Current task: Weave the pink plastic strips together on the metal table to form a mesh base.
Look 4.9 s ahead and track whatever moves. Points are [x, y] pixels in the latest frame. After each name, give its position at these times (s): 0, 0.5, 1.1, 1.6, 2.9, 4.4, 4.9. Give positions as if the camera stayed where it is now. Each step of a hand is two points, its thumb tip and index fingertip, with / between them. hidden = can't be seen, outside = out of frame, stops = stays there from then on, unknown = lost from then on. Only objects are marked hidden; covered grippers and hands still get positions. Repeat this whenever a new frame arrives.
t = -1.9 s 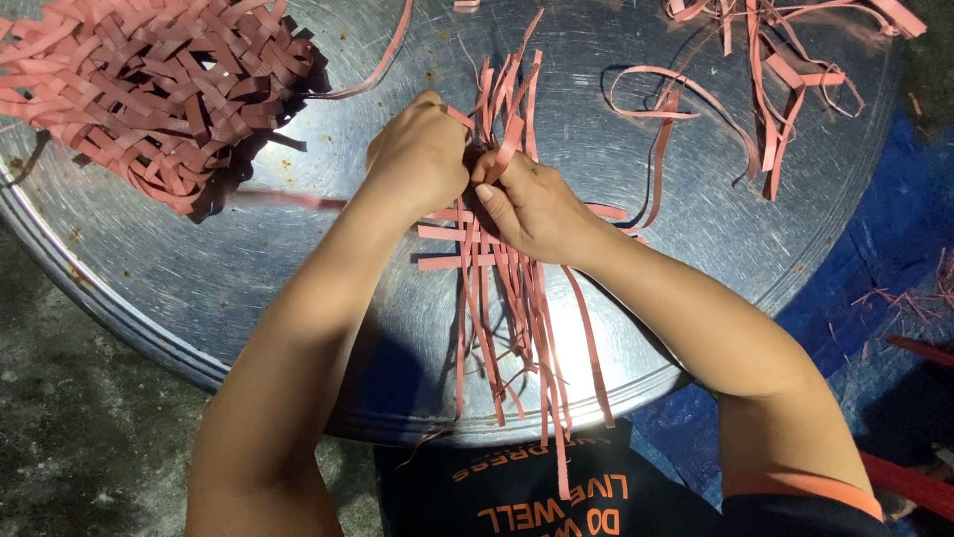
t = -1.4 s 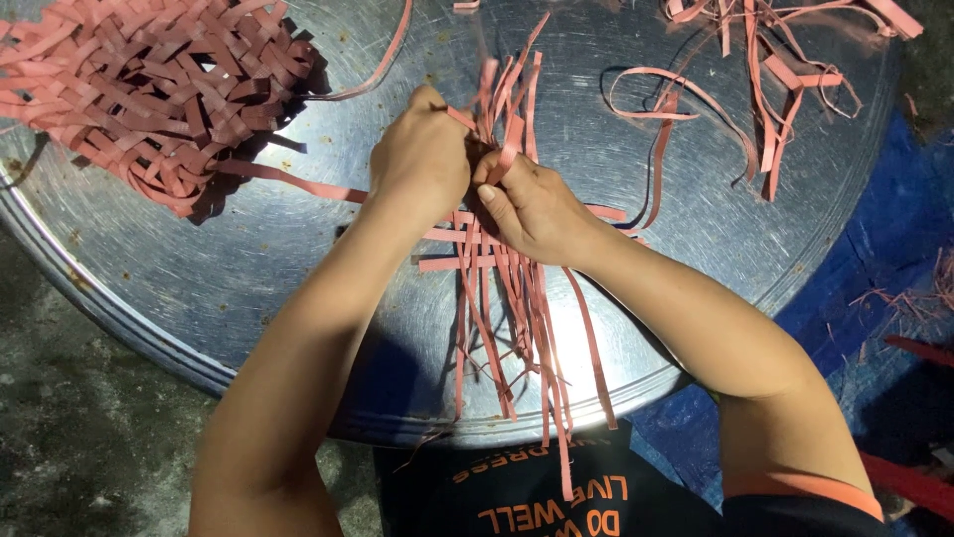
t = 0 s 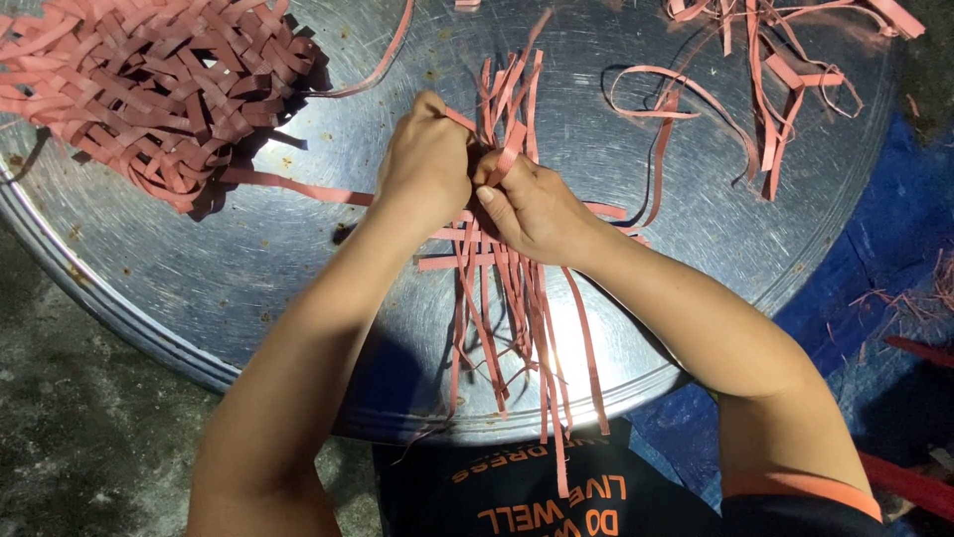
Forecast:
left hand: [437, 175]/[453, 175] [452, 174]/[460, 170] [455, 173]/[461, 155] [453, 184]/[457, 128] [448, 155]/[445, 142] [498, 177]/[497, 161] [501, 192]/[488, 116]
right hand: [484, 193]/[480, 180] [483, 192]/[482, 181] [484, 195]/[483, 185] [486, 196]/[484, 185] [484, 195]/[479, 183] [471, 199]/[464, 169] [476, 181]/[477, 181]

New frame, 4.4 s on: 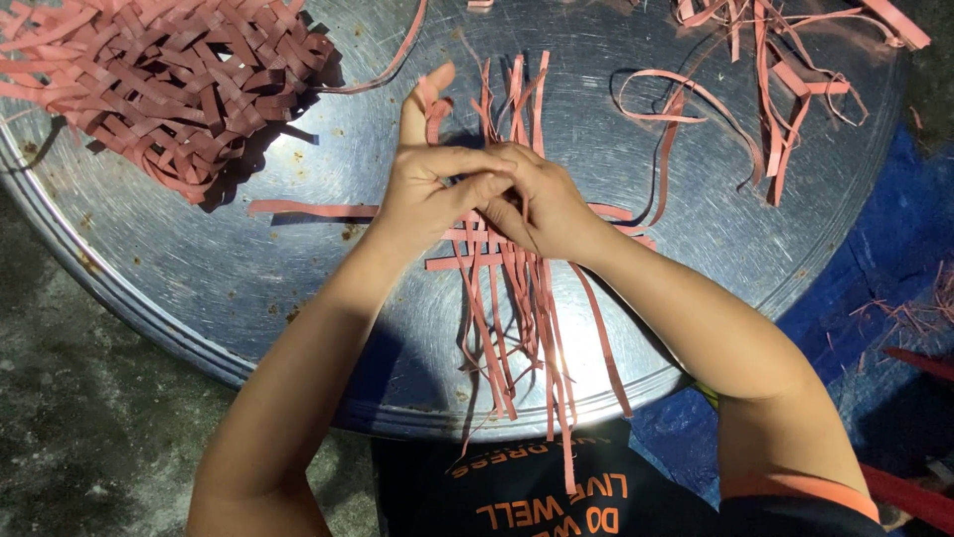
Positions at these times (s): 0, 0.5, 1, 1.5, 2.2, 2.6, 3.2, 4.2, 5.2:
left hand: [508, 177]/[507, 161] [510, 192]/[500, 117] [482, 226]/[453, 213] [488, 261]/[468, 226] [476, 231]/[485, 215] [481, 251]/[474, 208] [482, 253]/[484, 210] [462, 275]/[470, 239] [456, 266]/[437, 265]
right hand: [480, 198]/[474, 168] [486, 180]/[487, 181] [487, 175]/[487, 180] [486, 179]/[485, 185] [489, 180]/[487, 174] [520, 180]/[520, 177] [545, 234]/[540, 195] [571, 257]/[539, 209] [566, 263]/[577, 247]

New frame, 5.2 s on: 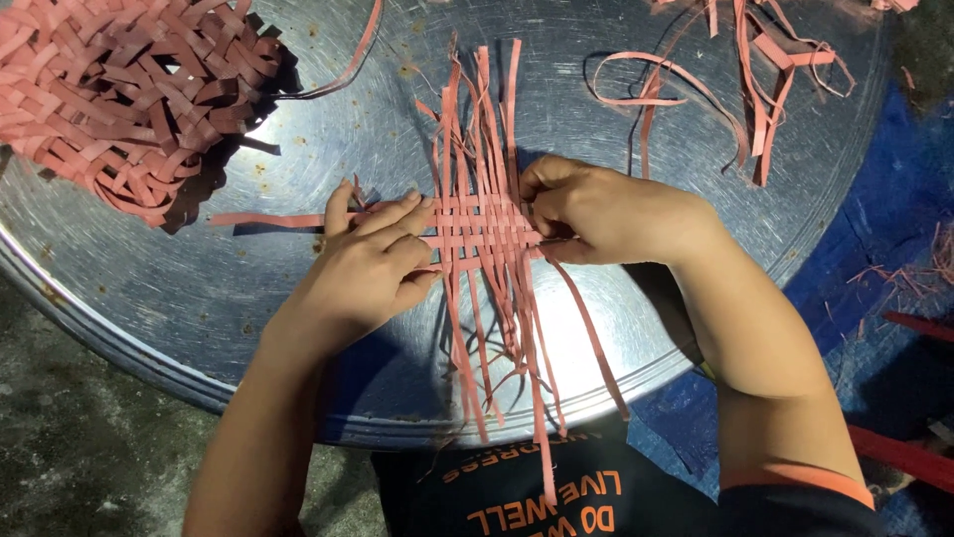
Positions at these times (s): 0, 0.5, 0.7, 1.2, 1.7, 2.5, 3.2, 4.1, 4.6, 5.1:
left hand: [431, 267]/[412, 268] [426, 261]/[411, 270] [418, 262]/[411, 266] [436, 261]/[420, 267] [433, 260]/[420, 261] [426, 260]/[416, 262] [416, 255]/[405, 254] [404, 258]/[394, 262] [429, 263]/[439, 240] [444, 260]/[446, 235]
right hand: [545, 257]/[556, 240] [540, 260]/[552, 239] [536, 261]/[548, 240] [531, 262]/[526, 221] [482, 244]/[492, 229] [454, 277]/[434, 262] [457, 273]/[442, 262] [456, 271]/[444, 262] [559, 230]/[538, 190] [549, 261]/[532, 186]

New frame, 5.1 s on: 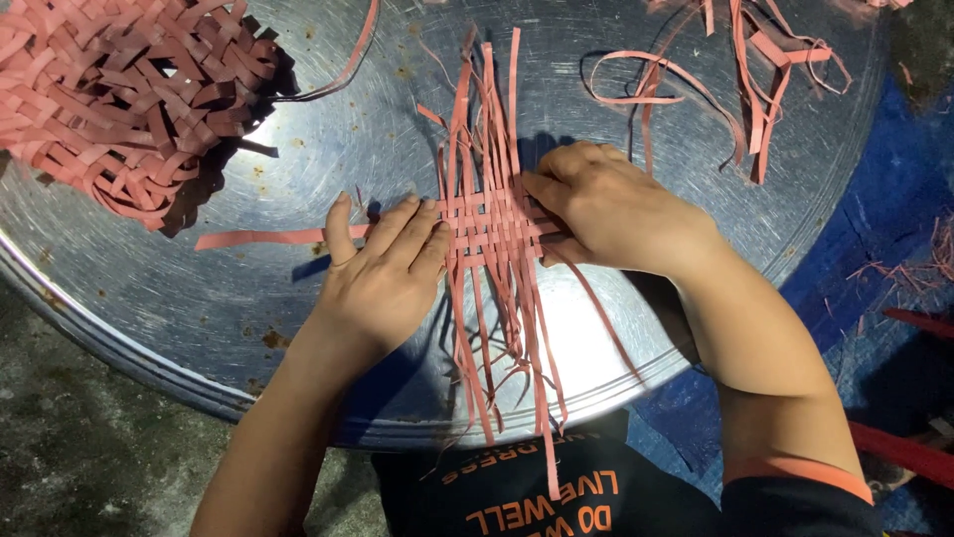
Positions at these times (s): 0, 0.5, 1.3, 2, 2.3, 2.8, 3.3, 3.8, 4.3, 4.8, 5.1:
left hand: [441, 262]/[443, 236] [441, 255]/[444, 233] [438, 253]/[444, 236] [449, 269]/[446, 243] [456, 270]/[450, 242] [449, 274]/[451, 242] [458, 279]/[455, 243] stops
right hand: [546, 261]/[528, 186] [547, 257]/[534, 203] [547, 257]/[534, 209] [539, 257]/[533, 208] [539, 258]/[537, 214] [538, 261]/[538, 219] [528, 274]/[539, 219] [528, 279]/[546, 226] [532, 268]/[519, 205] [541, 256]/[532, 220] [537, 259]/[529, 214]

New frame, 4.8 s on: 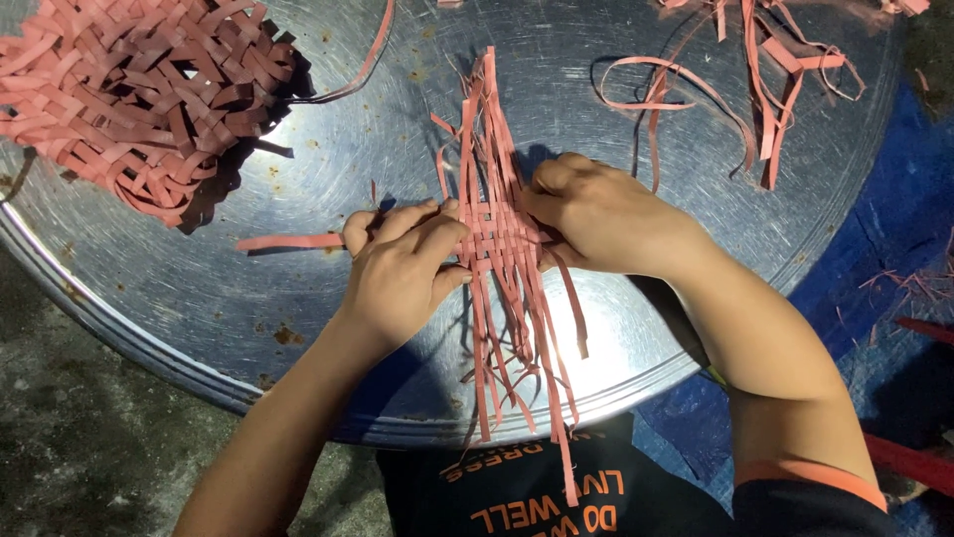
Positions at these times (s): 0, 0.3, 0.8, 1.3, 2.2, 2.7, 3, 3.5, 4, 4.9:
left hand: [473, 275]/[462, 235] [470, 272]/[446, 221] [468, 276]/[459, 227] [468, 273]/[458, 231] [473, 271]/[455, 241] [474, 271]/[454, 245] [474, 270]/[453, 249] [475, 270]/[453, 249] [473, 271]/[459, 246] [489, 277]/[470, 250]

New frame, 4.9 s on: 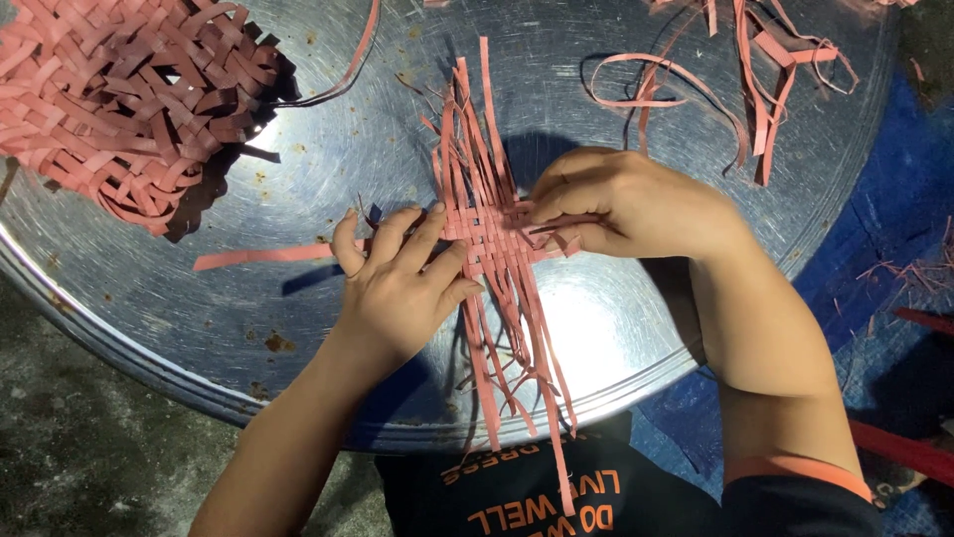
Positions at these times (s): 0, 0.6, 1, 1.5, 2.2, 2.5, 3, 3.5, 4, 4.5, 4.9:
left hand: [477, 279]/[457, 252] [483, 275]/[461, 251] [483, 272]/[462, 251] [484, 276]/[500, 261] [508, 295]/[519, 253] [507, 296]/[522, 255] [474, 289]/[528, 250] [492, 287]/[524, 250] [482, 286]/[527, 248] stops
right hand: [540, 242]/[529, 228] [528, 210]/[545, 214] [528, 197]/[538, 190] [526, 192]/[528, 186] [525, 191]/[527, 185] [526, 191]/[525, 184] [532, 184]/[542, 158] [572, 173]/[571, 154] [621, 212]/[612, 205] [639, 230]/[622, 215] [642, 248]/[633, 239]

